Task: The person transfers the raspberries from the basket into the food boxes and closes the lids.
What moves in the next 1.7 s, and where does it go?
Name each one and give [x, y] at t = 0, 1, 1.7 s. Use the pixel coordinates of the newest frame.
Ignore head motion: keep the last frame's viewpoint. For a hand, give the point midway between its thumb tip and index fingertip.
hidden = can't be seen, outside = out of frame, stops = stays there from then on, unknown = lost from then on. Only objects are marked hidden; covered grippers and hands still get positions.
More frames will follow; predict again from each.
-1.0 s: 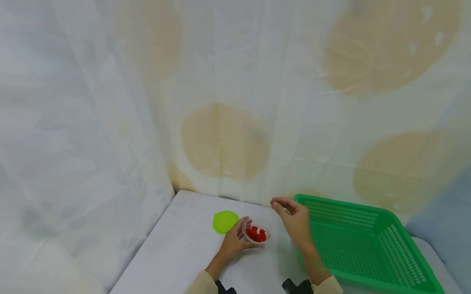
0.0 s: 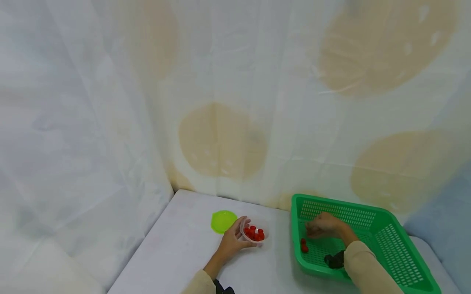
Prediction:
red raspberry: [303, 242] [302, 244] [304, 221]
right hand: [308, 229] [302, 238] [304, 220]

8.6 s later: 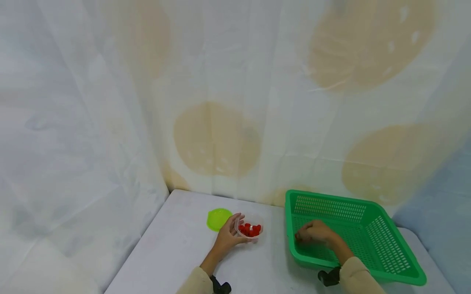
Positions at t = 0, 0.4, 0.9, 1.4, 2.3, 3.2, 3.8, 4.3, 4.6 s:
red raspberry: [297, 237] [296, 217] [278, 214] [258, 215] [254, 221] [252, 219] hidden hidden hidden
left hand: [246, 225] [246, 225] [246, 225] [247, 225] [245, 224] [246, 224] [245, 222] [219, 203] [207, 198]
right hand: [300, 235] [297, 217] [278, 214] [259, 216] [255, 220] [254, 218] [256, 216] [240, 203] [232, 198]

